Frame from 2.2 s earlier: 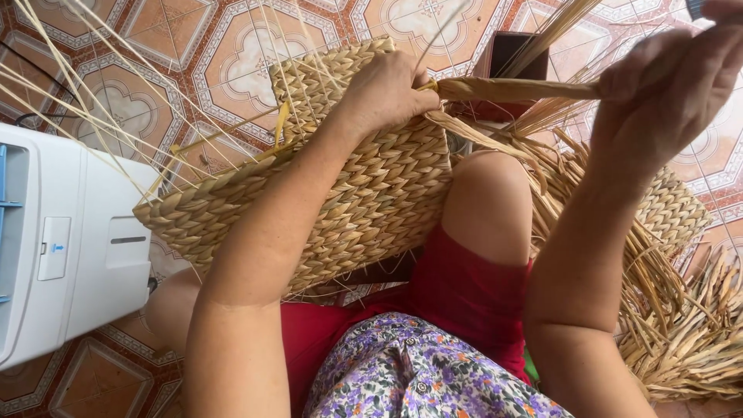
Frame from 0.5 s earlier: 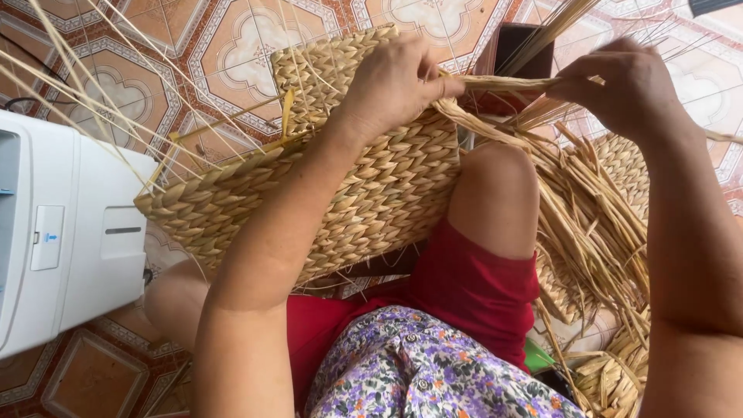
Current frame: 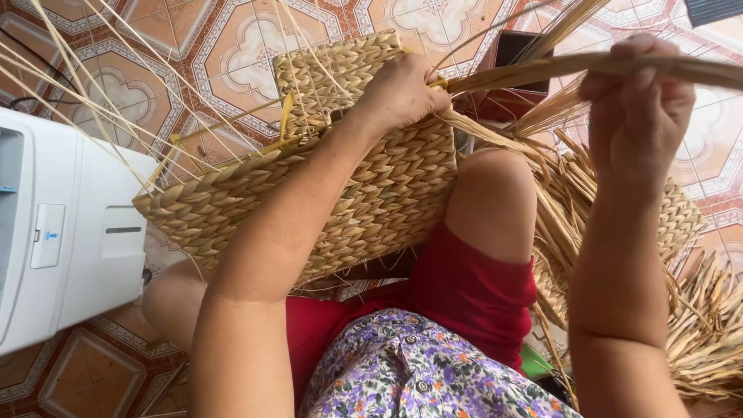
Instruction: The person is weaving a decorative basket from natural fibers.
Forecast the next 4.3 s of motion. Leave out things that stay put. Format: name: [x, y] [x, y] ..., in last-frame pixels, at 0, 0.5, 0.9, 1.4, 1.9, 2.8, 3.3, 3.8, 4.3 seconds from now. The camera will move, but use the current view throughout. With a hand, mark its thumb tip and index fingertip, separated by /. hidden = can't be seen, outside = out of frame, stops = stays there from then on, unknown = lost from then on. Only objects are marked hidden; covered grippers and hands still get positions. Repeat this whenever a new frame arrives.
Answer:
thick dried fiber strand: [586, 64] [556, 93] [483, 95] [495, 91] [494, 86] [397, 85] [465, 112] [445, 105] [409, 80]
left hand: [445, 106]/[429, 104] [427, 102]/[417, 105] [421, 104]/[412, 109] [395, 94]/[427, 90] [417, 94]/[431, 82] [363, 50]/[363, 56] [406, 94]/[405, 99] [395, 69]/[381, 65] [364, 33]/[354, 29]
right hand: [634, 77]/[618, 71] [612, 76]/[592, 89] [465, 112]/[480, 108] [446, 113]/[445, 102] [444, 111]/[452, 99] [460, 94]/[465, 86] [466, 89]/[454, 82] [461, 91]/[447, 82] [467, 88]/[450, 85]

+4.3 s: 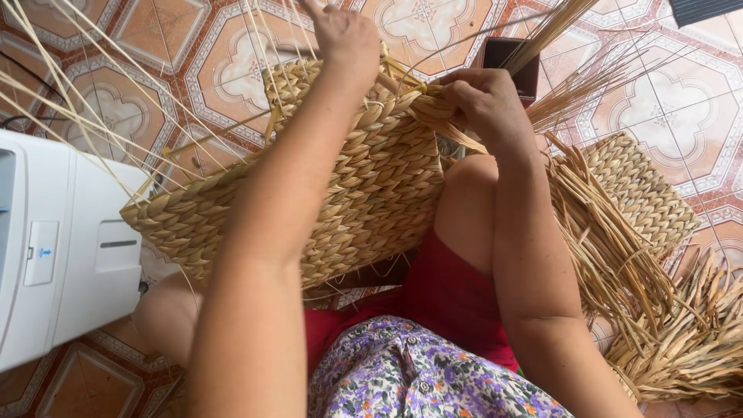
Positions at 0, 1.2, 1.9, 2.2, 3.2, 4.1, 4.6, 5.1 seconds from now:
thick dried fiber strand: [389, 84] [259, 56] [282, 101] stops
dried fiber strand: hidden [422, 116] [554, 72] [442, 88] [438, 96] [431, 103] [421, 103] [423, 106]
left hand: [353, 39]/[343, 35] [342, 106]/[342, 67] [379, 94]/[419, 67] [396, 69]/[405, 55] [402, 111]/[411, 102] [417, 116]/[405, 107] [406, 109]/[409, 106] [405, 104]/[392, 63]
right hand: [452, 91]/[437, 88] [422, 102]/[423, 94] [447, 84]/[442, 83] [433, 82]/[430, 77] [439, 96]/[425, 97] [435, 107]/[422, 111] [423, 104]/[430, 97] [434, 109]/[440, 103]

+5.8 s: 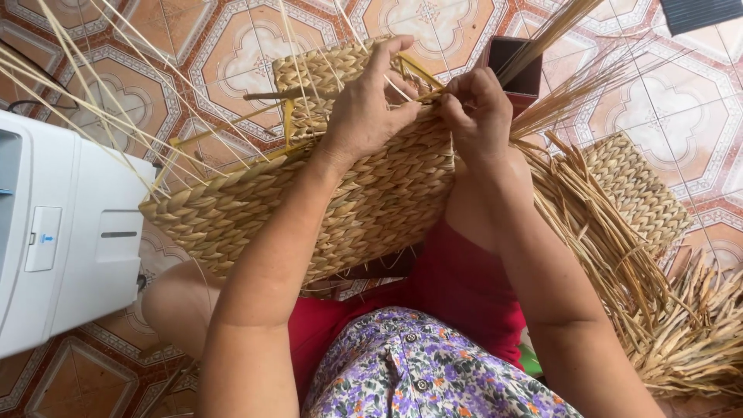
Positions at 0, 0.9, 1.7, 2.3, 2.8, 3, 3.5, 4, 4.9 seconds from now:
dried fiber strand: [435, 98] [435, 94] [428, 96] [443, 92] [443, 93] [504, 70] [502, 108] [512, 120] [450, 106]
left hand: [414, 100]/[408, 41] [406, 99]/[412, 54] [405, 101]/[412, 67] [402, 98]/[409, 68] [377, 74]/[377, 63] [406, 108]/[380, 97] [411, 125]/[392, 99] [407, 110]/[398, 108] [389, 100]/[398, 103]
right hand: [449, 93]/[455, 94] [445, 92]/[455, 92] [432, 98]/[442, 95] [451, 89]/[455, 92] [451, 97]/[455, 93] [563, 61]/[547, 67] [623, 82]/[605, 107] [623, 115]/[616, 111] [439, 140]/[454, 136]

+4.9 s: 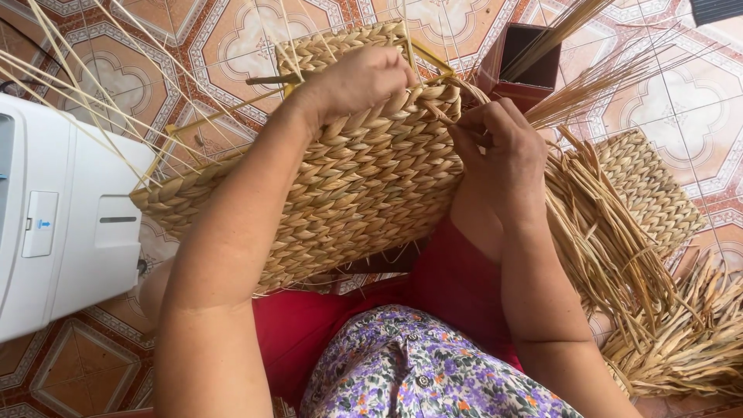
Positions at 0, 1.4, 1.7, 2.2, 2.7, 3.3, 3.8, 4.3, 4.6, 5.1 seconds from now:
woven basket on yellow wire frame: [331, 192] [335, 190] [334, 188] [335, 185] [333, 184] [328, 197] [319, 202] [335, 202] [336, 194] [336, 191]
dried fiber strand: [464, 93] [444, 96] [393, 72] [390, 74] hidden hidden hidden hidden hidden hidden
left hand: [400, 85]/[410, 89] [397, 90]/[408, 82] [395, 77]/[380, 69] [366, 79]/[347, 52] unknown
right hand: [452, 128]/[468, 124] [440, 101]/[445, 68] [444, 103]/[447, 75] [440, 92]/[441, 67] [421, 68]/[416, 74] [499, 68]/[495, 84] [616, 108]/[595, 101] [469, 160]/[467, 128] [467, 157]/[467, 119] [484, 153]/[474, 115]

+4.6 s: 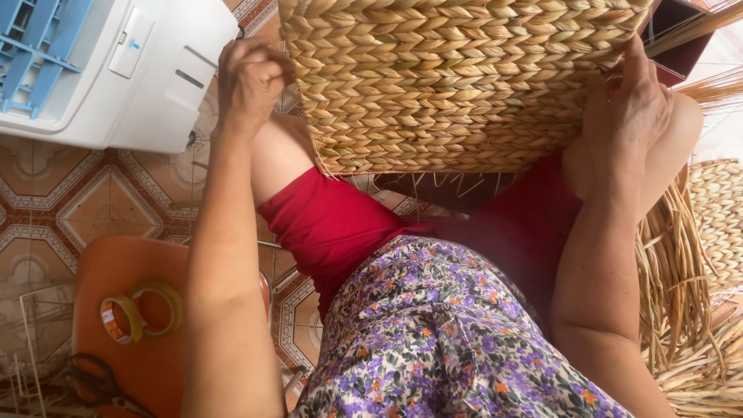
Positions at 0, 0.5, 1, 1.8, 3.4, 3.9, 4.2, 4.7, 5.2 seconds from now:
woven basket on yellow wire frame: [453, 75] [443, 83] [451, 71] [445, 71] hidden [403, 69] [428, 40] outside [491, 62]
left hand: [289, 72]/[286, 75] [273, 99]/[279, 102] [302, 62]/[313, 50] [307, 68]/[317, 58] unknown
right hand: [601, 81]/[630, 31] [623, 81]/[635, 32] [614, 68]/[625, 31] [629, 56]/[621, 59] [540, 89]/[545, 62] outside outside outside [633, 90]/[658, 64]

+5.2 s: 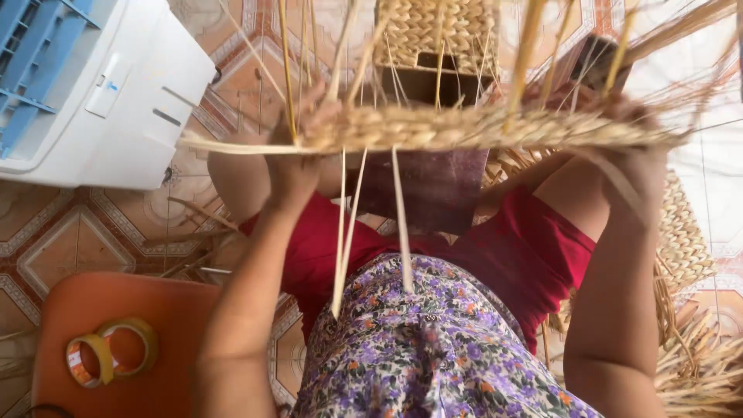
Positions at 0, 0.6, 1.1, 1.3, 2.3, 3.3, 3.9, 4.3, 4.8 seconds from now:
woven basket on yellow wire frame: [453, 110] [464, 136] [462, 139] [462, 136] [454, 121] [458, 122] [461, 124] [459, 121] [465, 122]
left hand: [342, 127]/[330, 101] [340, 184]/[341, 179] [386, 240]/[395, 225] [394, 215]/[435, 167] [404, 136]/[425, 92] [376, 167]/[348, 130] [383, 171]/[367, 167] [382, 181]/[372, 174] [370, 174]/[370, 167]
right hand: [588, 133]/[608, 110] [607, 172]/[615, 150] [579, 174]/[600, 162] [577, 173]/[602, 161] [409, 206]/[404, 172] [381, 140]/[402, 103] [380, 127]/[384, 103] [385, 142]/[398, 143] [384, 157]/[380, 155]

